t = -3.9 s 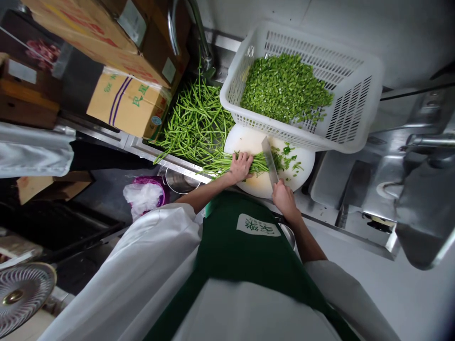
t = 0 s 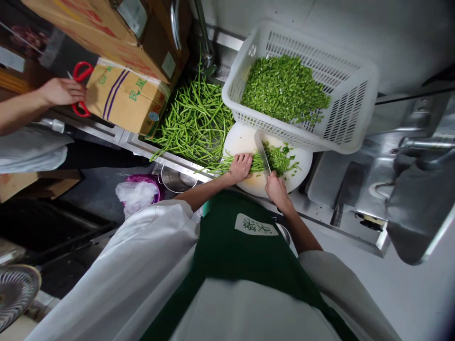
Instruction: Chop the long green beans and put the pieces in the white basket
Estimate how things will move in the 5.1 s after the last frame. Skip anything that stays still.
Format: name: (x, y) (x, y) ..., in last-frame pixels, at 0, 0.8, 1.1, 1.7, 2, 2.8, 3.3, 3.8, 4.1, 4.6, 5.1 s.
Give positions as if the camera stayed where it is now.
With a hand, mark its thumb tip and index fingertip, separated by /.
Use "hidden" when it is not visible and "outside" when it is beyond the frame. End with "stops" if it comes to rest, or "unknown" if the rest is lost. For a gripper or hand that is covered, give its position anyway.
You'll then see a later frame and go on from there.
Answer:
steel cleaver: (262, 154) (282, 164) (293, 174) (293, 174) (286, 172) (275, 168) (271, 169) (263, 167) (257, 156) (261, 161) (262, 157)
left hand: (252, 173)/(252, 156) (258, 161)/(254, 148) (259, 146)/(263, 146) (254, 148)/(254, 149) (250, 147)/(251, 146) (254, 171)/(252, 167) (251, 169)/(248, 160) (250, 174)/(248, 154) (249, 173)/(249, 155) (249, 176)/(245, 153) (247, 171)/(246, 155)
right hand: (271, 180)/(272, 179) (285, 191)/(285, 192) (291, 200)/(290, 201) (289, 200)/(288, 201) (286, 197)/(284, 199) (277, 193)/(277, 195) (275, 193)/(276, 194) (269, 192)/(269, 192) (264, 182)/(264, 181) (270, 188)/(271, 188) (269, 179)/(270, 180)

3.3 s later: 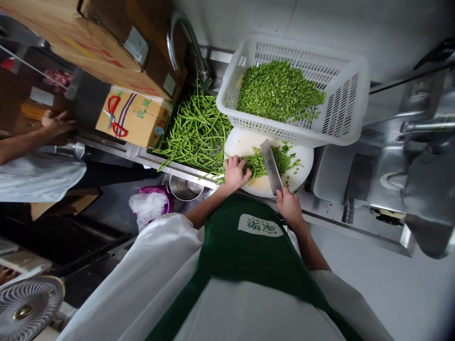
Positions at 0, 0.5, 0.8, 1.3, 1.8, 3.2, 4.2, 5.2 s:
steel cleaver: (272, 168) (263, 166) (256, 157) (261, 160) (261, 157) (263, 159) (257, 157) (256, 159)
left hand: (251, 170)/(248, 161) (251, 175)/(248, 156) (251, 174)/(248, 157) (250, 177)/(244, 155) (249, 172)/(246, 157) (243, 168)/(245, 170) (252, 173)/(247, 156) (251, 173)/(246, 157)
right hand: (278, 191)/(279, 192) (271, 191)/(272, 191) (266, 182)/(266, 181) (271, 186)/(273, 187) (270, 178)/(272, 179) (271, 179)/(273, 180) (267, 176)/(268, 176) (265, 181)/(267, 181)

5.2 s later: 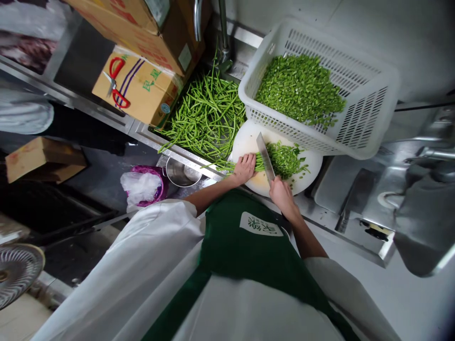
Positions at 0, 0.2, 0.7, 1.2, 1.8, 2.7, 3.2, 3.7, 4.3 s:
steel cleaver: (266, 157) (263, 151) (268, 160) (268, 152) (261, 152) (255, 152) (263, 155) (262, 160) (268, 156)
left hand: (257, 170)/(255, 154) (258, 170)/(256, 154) (257, 172)/(255, 155) (258, 164)/(257, 158) (256, 164)/(257, 162) (254, 164)/(255, 163) (256, 161)/(256, 159) (254, 161)/(256, 161) (260, 158)/(260, 159)
right hand: (272, 182)/(274, 182) (270, 176)/(271, 175) (274, 184)/(275, 184) (273, 176)/(275, 177) (269, 177)/(270, 177) (263, 176)/(264, 177) (270, 178)/(271, 178) (271, 183)/(272, 183) (274, 177)/(275, 178)

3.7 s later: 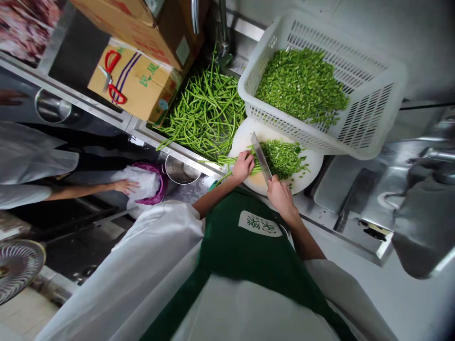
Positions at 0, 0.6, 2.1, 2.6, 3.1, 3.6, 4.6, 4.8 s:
steel cleaver: (262, 158) (268, 155) (270, 160) (271, 159) (269, 161) (272, 162) (269, 156) (269, 158)
left hand: (254, 160)/(256, 159) (260, 157)/(259, 157) (266, 158)/(266, 154) (264, 150)/(265, 148) (260, 159)/(261, 151) (260, 153)/(259, 154) (260, 159)/(259, 159) (260, 159)/(260, 160)

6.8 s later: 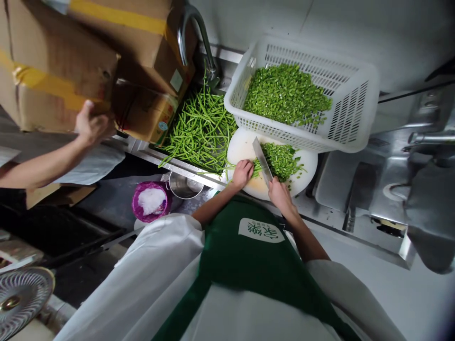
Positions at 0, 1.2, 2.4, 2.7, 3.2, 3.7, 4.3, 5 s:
steel cleaver: (263, 162) (252, 159) (253, 161) (257, 160) (251, 158) (249, 159) (244, 158) (249, 160)
left hand: (253, 166)/(254, 165) (252, 168)/(250, 165) (253, 177)/(253, 172) (254, 180)/(252, 174) (251, 179)/(251, 176) (247, 179)/(248, 177) (244, 180)/(244, 176) (247, 177)/(248, 175)
right hand: (271, 183)/(272, 183) (261, 182)/(263, 181) (262, 181)/(264, 181) (265, 182)/(267, 183) (262, 181)/(263, 181) (259, 182)/(261, 182) (255, 180)/(257, 181) (259, 181)/(261, 181)

